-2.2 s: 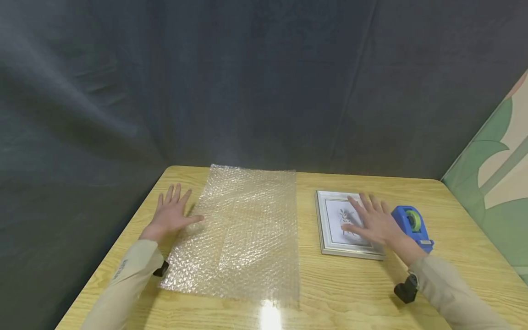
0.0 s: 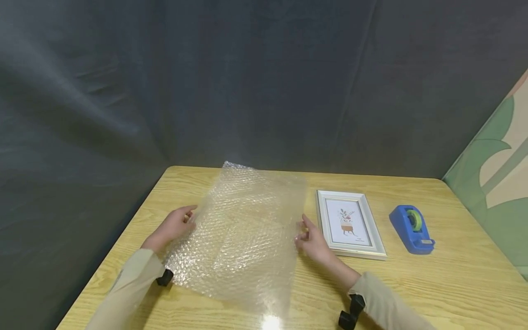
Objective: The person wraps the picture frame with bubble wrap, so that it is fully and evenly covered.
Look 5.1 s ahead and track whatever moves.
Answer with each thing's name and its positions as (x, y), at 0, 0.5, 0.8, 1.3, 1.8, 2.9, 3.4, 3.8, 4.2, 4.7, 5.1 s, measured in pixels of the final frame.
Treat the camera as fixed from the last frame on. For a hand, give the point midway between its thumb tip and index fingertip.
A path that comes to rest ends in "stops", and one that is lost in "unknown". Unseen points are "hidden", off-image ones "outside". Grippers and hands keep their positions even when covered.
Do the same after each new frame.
clear bubble wrap sheet: (244, 234) (247, 235) (247, 236) (249, 237) (254, 238) (262, 235) stops
white picture frame: (349, 223) (349, 223) (349, 223) (349, 223) (349, 223) (349, 223) (349, 223) (349, 223) (372, 196) (375, 199) (383, 208)
left hand: (202, 214) (201, 214) (185, 231) (184, 232) (185, 233) (187, 225) (263, 195) (321, 196) (337, 208) (340, 216) (347, 228)
right hand: (306, 228) (309, 231) (312, 223) (311, 217) (312, 220) (314, 217) (338, 195) (360, 189) (366, 191) (372, 199) (379, 209)

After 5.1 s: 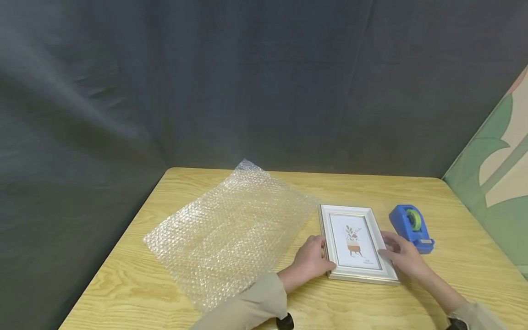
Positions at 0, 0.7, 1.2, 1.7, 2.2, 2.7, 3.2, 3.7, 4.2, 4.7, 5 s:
white picture frame: (356, 241) (355, 242) (357, 243) (360, 231) (325, 214) (283, 209) (255, 214) (239, 216) (239, 220) stops
left hand: (336, 255) (338, 238) (337, 240) (336, 228) (301, 209) (262, 207) (236, 212) (221, 214) (221, 218) (218, 236) (219, 239)
right hand: (386, 242) (384, 240) (387, 240) (393, 230) (356, 213) (313, 212) (284, 215) (268, 218) (266, 221) (264, 234) (268, 238)

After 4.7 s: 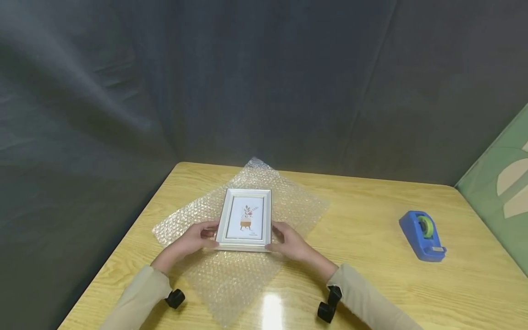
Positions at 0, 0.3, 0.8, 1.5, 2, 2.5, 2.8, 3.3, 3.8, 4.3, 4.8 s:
clear bubble wrap sheet: (243, 236) (243, 236) (243, 236) (243, 236) (243, 236) (243, 236) (243, 234) (239, 224) (243, 216) stops
left hand: (226, 232) (227, 235) (227, 237) (229, 237) (228, 233) (229, 216) (231, 217) (232, 219) (230, 206) (232, 197) (236, 214)
right hand: (272, 233) (275, 236) (278, 238) (280, 236) (272, 236) (265, 277) (259, 277) (256, 261) (261, 231) (263, 220) (264, 223)

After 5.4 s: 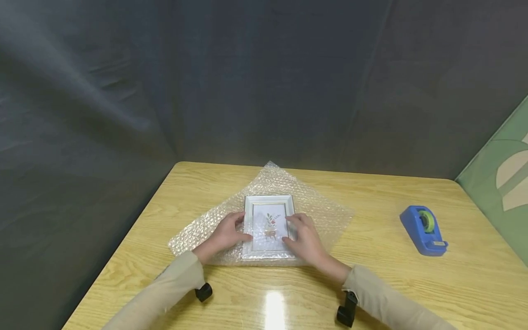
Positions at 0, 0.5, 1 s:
right hand: (291, 229) (297, 230) (302, 189)

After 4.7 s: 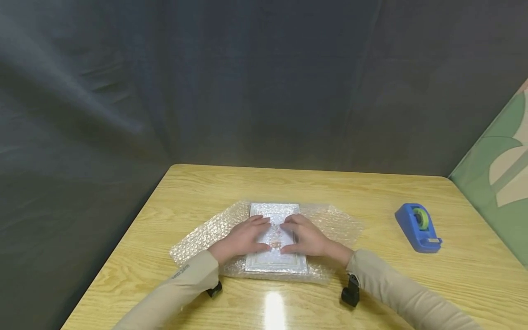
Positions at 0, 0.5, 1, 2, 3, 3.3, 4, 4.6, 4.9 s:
clear bubble wrap sheet: (271, 239) (271, 240) (271, 240) (267, 241) (256, 239) stops
right hand: (287, 238) (337, 215) (361, 223) (344, 213) (285, 218) (279, 224) (276, 234) (284, 231) (285, 231)

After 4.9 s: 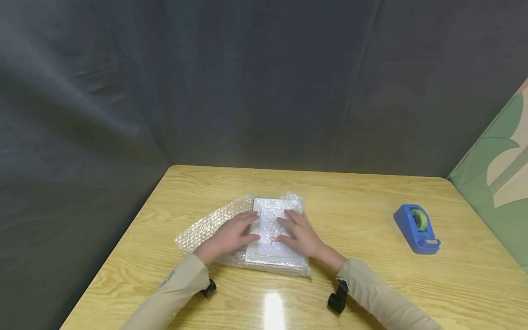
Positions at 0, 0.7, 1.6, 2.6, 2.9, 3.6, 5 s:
clear bubble wrap sheet: (257, 234) (257, 234) (262, 234) (276, 233) stops
left hand: (264, 226) (191, 232) (220, 218) (286, 243) (288, 250) (265, 219) (271, 224)

